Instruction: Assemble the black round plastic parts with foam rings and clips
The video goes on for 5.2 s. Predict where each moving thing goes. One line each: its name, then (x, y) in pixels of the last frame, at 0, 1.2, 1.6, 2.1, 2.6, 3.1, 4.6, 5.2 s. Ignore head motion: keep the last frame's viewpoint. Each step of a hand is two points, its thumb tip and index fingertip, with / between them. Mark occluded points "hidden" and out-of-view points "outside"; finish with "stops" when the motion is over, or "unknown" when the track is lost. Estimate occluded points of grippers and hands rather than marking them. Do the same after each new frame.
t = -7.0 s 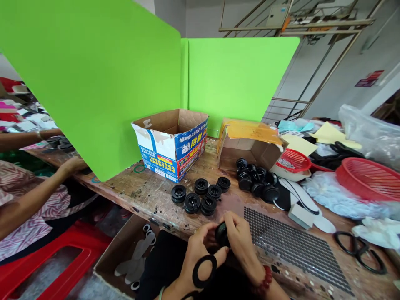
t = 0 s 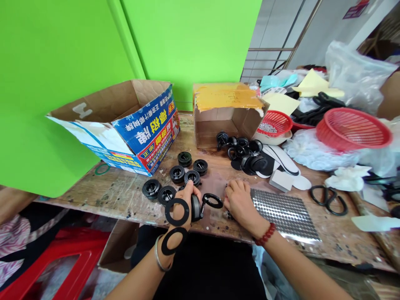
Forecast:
black round plastic part with hinged ring: (196, 208) (203, 214) (201, 212) (196, 206) (204, 210) (207, 211) (201, 206) (199, 206)
right hand: (228, 195)/(225, 197) (223, 211)/(213, 214) (232, 189)/(232, 195) (228, 192)/(224, 194) (215, 198)/(216, 202) (217, 210)/(209, 214) (218, 205)/(213, 209) (219, 214)/(211, 216)

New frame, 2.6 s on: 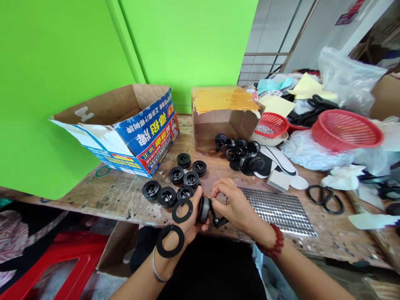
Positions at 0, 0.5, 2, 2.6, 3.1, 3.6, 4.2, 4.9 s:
black round plastic part with hinged ring: (203, 209) (205, 211) (200, 205) (198, 206) (205, 224) (208, 235) (189, 180) (183, 169)
left hand: (206, 186)/(207, 202) (207, 189)/(205, 205) (194, 182)/(201, 194) (196, 184)/(202, 194) unknown
right hand: (213, 197)/(214, 202) (215, 209)/(207, 213) (216, 204)/(211, 209) (218, 213)/(209, 215) (222, 192)/(227, 222) (203, 214)/(199, 195) (205, 162)/(209, 160) (213, 158)/(212, 160)

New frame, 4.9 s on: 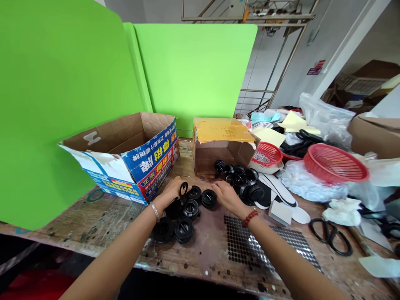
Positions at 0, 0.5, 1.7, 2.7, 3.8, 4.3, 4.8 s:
black round plastic part with hinged ring: (182, 198) (178, 191) stops
black round plastic part with hinged ring: hidden (236, 191) (245, 260) (197, 253) (205, 245) (207, 250) (202, 242)
left hand: (193, 187)/(185, 194) (212, 204)/(210, 191) (254, 286)/(244, 244) (198, 223)/(202, 246) (197, 216)/(205, 238) (206, 223)/(209, 237) (203, 219)/(201, 235)
right hand: (214, 185)/(212, 187) (243, 193)/(236, 189) (248, 248)/(236, 236) (257, 240)/(255, 242) (236, 245)/(235, 251) (222, 259)/(216, 264) (245, 229)/(242, 232)

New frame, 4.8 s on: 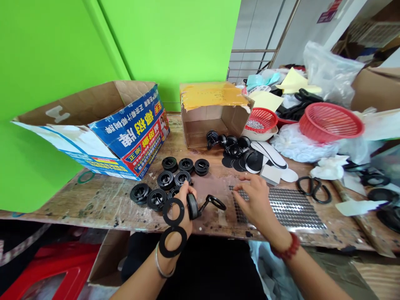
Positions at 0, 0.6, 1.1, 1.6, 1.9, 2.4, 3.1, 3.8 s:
black round plastic part with hinged ring: (192, 206) (191, 206) (201, 211) (203, 206) (202, 213) (200, 206) (207, 210) (203, 214)
left hand: (191, 186)/(191, 200) (187, 183)/(191, 200) (197, 184)/(199, 203) (199, 185)/(205, 196) (219, 218)/(209, 207) (196, 195)/(204, 195) (206, 195)/(209, 207) (201, 201)/(206, 205)
right hand: (234, 191)/(232, 194) (230, 186)/(228, 190) (217, 200)/(215, 206) (228, 207)/(220, 209) (231, 196)/(231, 198) (232, 186)/(229, 188) (217, 198)/(217, 203) (237, 184)/(236, 188)

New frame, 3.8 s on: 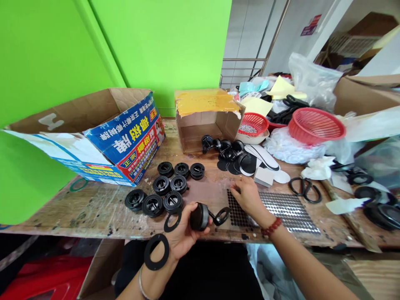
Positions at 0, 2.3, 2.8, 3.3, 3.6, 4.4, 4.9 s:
black round plastic part with hinged ring: (199, 217) (200, 222) (196, 219) (195, 219) (196, 226) (197, 243) (195, 187)
right hand: (233, 186)/(232, 190) (220, 212)/(218, 216) (217, 218)/(207, 215) (220, 217)/(215, 196) (231, 188)/(220, 216) (203, 213)/(187, 209) (195, 170)/(198, 177)

